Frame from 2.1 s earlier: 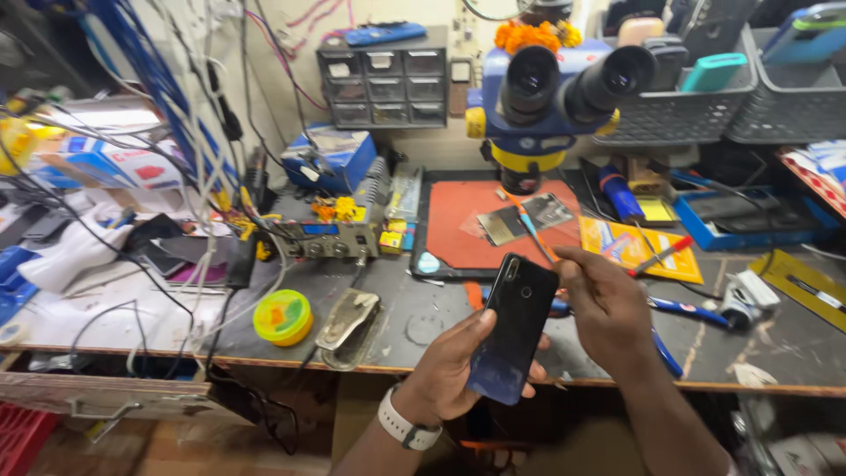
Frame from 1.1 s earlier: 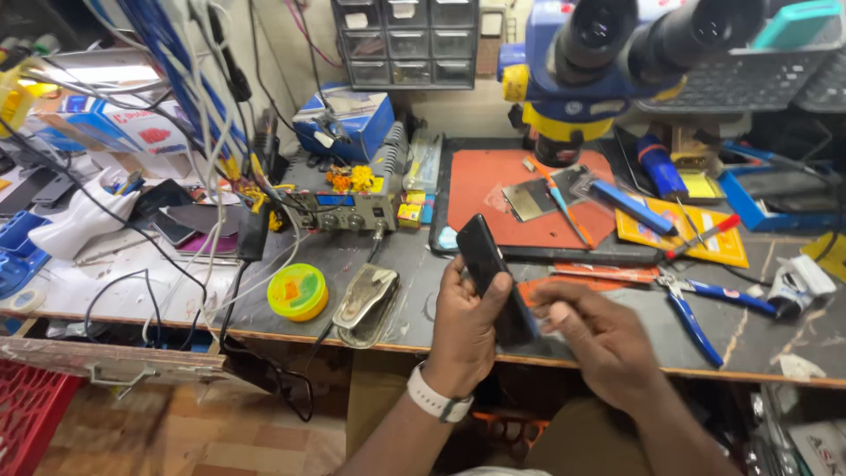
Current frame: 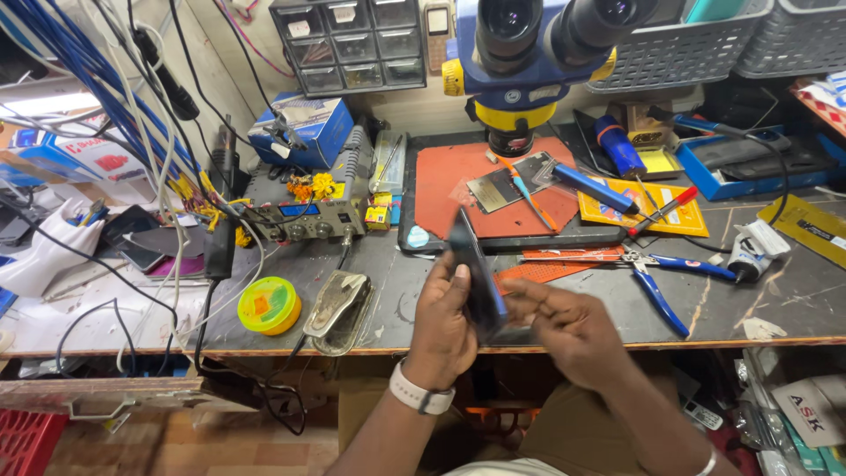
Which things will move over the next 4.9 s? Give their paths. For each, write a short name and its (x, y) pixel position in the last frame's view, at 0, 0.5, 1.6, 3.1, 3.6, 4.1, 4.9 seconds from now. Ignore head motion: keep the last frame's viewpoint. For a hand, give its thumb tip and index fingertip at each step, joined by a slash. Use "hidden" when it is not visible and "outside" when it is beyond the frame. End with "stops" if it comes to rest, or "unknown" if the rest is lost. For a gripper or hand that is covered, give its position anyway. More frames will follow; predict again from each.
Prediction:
black and blue smartphone: (477, 274) (475, 271) (467, 273) (505, 295) (508, 301) (515, 293) (510, 315)
left hand: (463, 267)/(458, 239) (456, 272)/(430, 242) (454, 277)/(414, 241) (497, 286)/(473, 234) (496, 289)/(483, 238) (509, 315)/(526, 266) (512, 328)/(534, 276)
right hand: (533, 317)/(508, 283) (522, 314)/(499, 284) (521, 315)/(495, 296) (542, 272)/(529, 228) (551, 260)/(538, 234) (528, 302)/(565, 255) (530, 305)/(572, 284)

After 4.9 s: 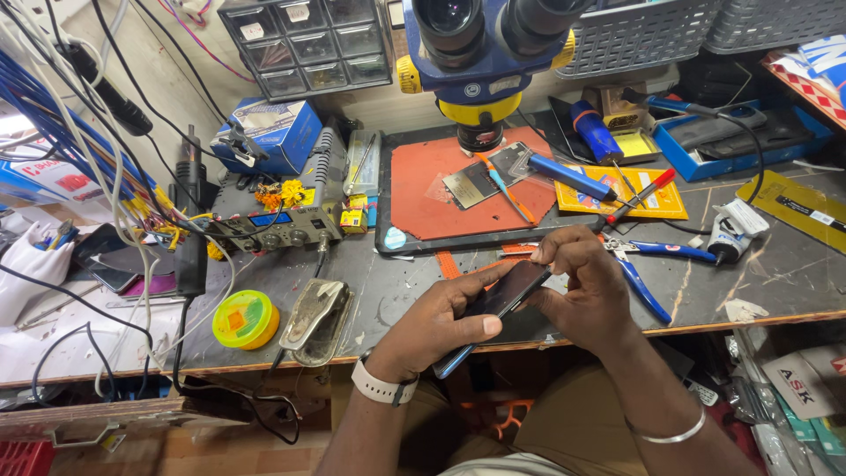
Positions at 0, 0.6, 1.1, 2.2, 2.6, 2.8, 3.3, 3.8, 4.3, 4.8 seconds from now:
black and blue smartphone: (494, 311) (494, 300) (499, 300) (490, 301) (493, 279) (520, 267) (513, 270) (507, 277) stops
left hand: (495, 326)/(517, 270) (506, 308)/(510, 257) (515, 309)/(509, 258) (497, 280)/(508, 252) (467, 257)/(483, 234) (473, 276)/(452, 221) (483, 291)/(482, 263) (474, 297)/(473, 268) stops
right hand: (515, 299)/(555, 275) (511, 293)/(528, 279) (523, 294)/(530, 284) (511, 297)/(520, 292) (515, 306)/(498, 301) (538, 280)/(542, 267) (538, 281)/(580, 259) (542, 278)/(563, 265) (531, 287)/(560, 277) (528, 285)/(562, 271)

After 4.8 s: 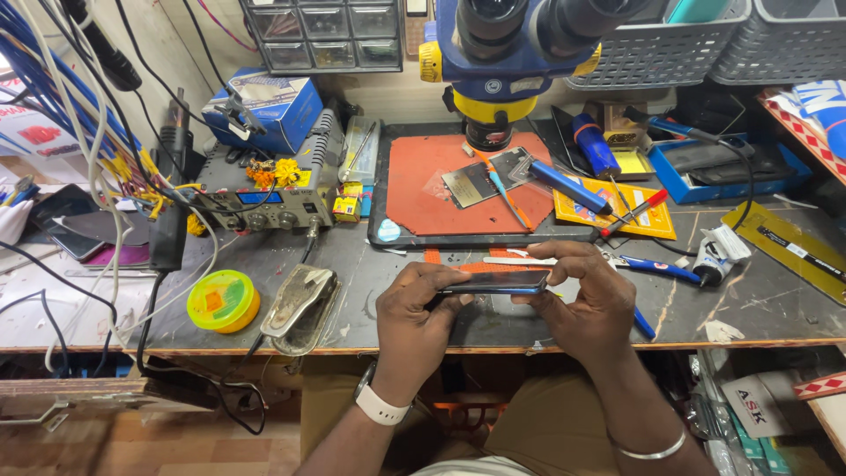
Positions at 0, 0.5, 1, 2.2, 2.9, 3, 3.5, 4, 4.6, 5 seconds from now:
black and blue smartphone: (496, 283) (496, 279) (495, 279) (490, 277) (487, 273) (486, 274) (485, 277) (482, 268) (461, 286) (461, 283)
left hand: (468, 297)/(466, 275) (468, 296)/(466, 274) (469, 296)/(463, 277) (462, 304)/(460, 274) (468, 301)/(462, 272) (467, 301)/(463, 272) (451, 299)/(462, 271) (452, 297)/(462, 270) (443, 304)/(444, 278) (442, 298)/(443, 277)
right hand: (516, 291)/(552, 279) (521, 286)/(557, 276) (521, 284)/(559, 277) (501, 288)/(531, 262) (499, 280)/(513, 275) (500, 280)/(508, 279) (466, 307)/(492, 289) (464, 300)/(465, 295) (456, 318)/(487, 294) (447, 305)/(477, 304)

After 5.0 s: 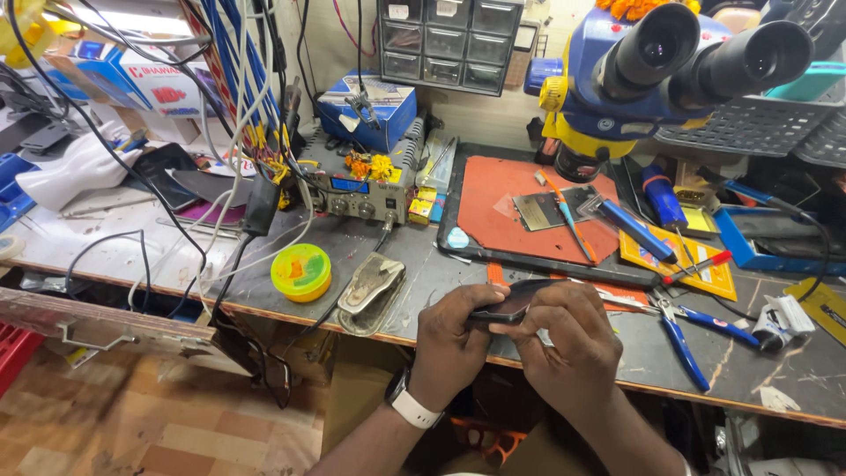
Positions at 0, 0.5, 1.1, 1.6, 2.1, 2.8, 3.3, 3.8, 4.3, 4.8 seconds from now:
black and blue smartphone: (516, 301) (516, 306) (503, 316) (519, 321) (521, 324) (530, 306) (522, 305) (531, 308) (530, 309) (508, 293)
left hand: (491, 313)/(498, 293) (491, 317)/(499, 296) (494, 322)/(499, 298) (488, 328)/(503, 305) (486, 330)/(506, 307) (511, 316)/(501, 294) (499, 311)/(485, 287) (496, 315)/(494, 300) (492, 319)/(493, 303) (483, 298)/(472, 288)
right hand: (499, 320)/(531, 324) (505, 322)/(534, 325) (529, 342)/(579, 320) (529, 345)/(584, 328) (534, 340)/(571, 336) (556, 317)/(577, 316) (549, 317)/(576, 312) (558, 321)/(589, 315) (547, 326)/(581, 313) (556, 307)/(574, 294)

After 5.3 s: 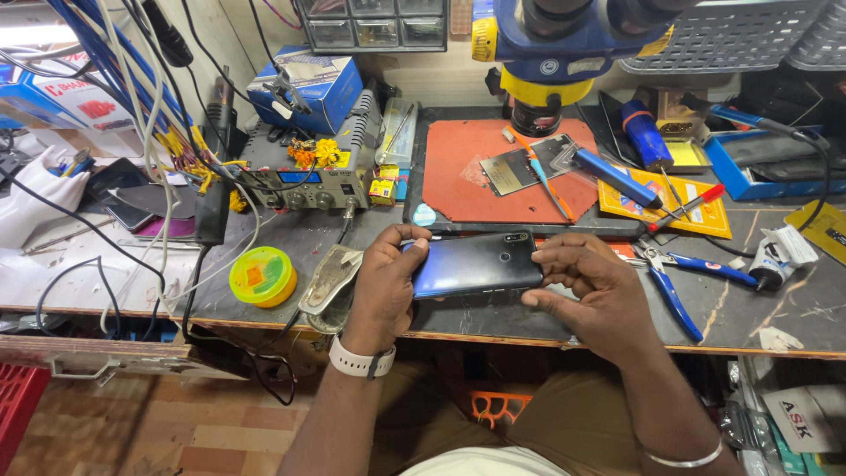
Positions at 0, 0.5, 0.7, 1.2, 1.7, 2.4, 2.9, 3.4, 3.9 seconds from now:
black and blue smartphone: (477, 264) (495, 273) (500, 274) (503, 276) (505, 281) (507, 283) (489, 285) (488, 281) (517, 272)
left hand: (425, 243)/(428, 236) (460, 281)/(450, 260) (464, 286)/(457, 267) (469, 290)/(463, 272) (470, 296)/(470, 278) (471, 301)/(475, 281) (476, 304)/(485, 273) (485, 293)/(476, 267) (472, 289)/(473, 256)
right hand: (533, 300)/(537, 260) (541, 281)/(567, 255) (537, 284)/(568, 263) (541, 281)/(568, 267) (530, 288)/(566, 271) (522, 288)/(532, 276) (500, 292)/(504, 282) (505, 293)/(511, 278) (480, 303)/(464, 283)

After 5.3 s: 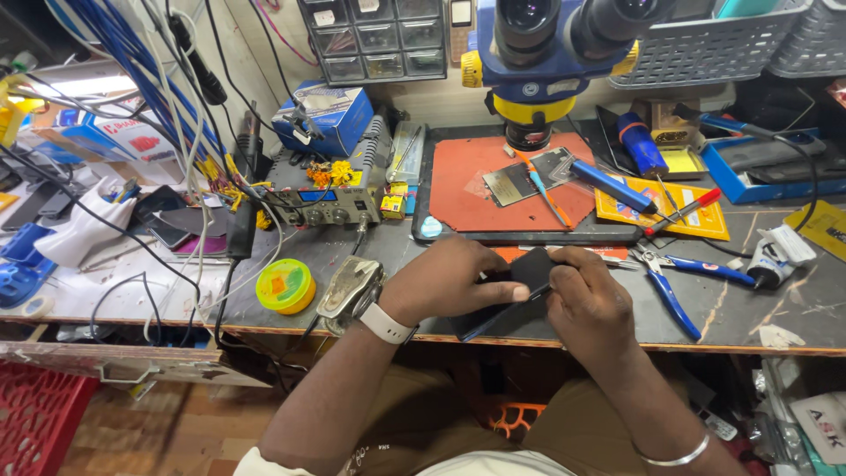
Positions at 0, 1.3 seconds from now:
left hand: (522, 302)/(492, 282) (532, 267)/(523, 263)
right hand: (557, 286)/(555, 276) (551, 273)/(579, 268)

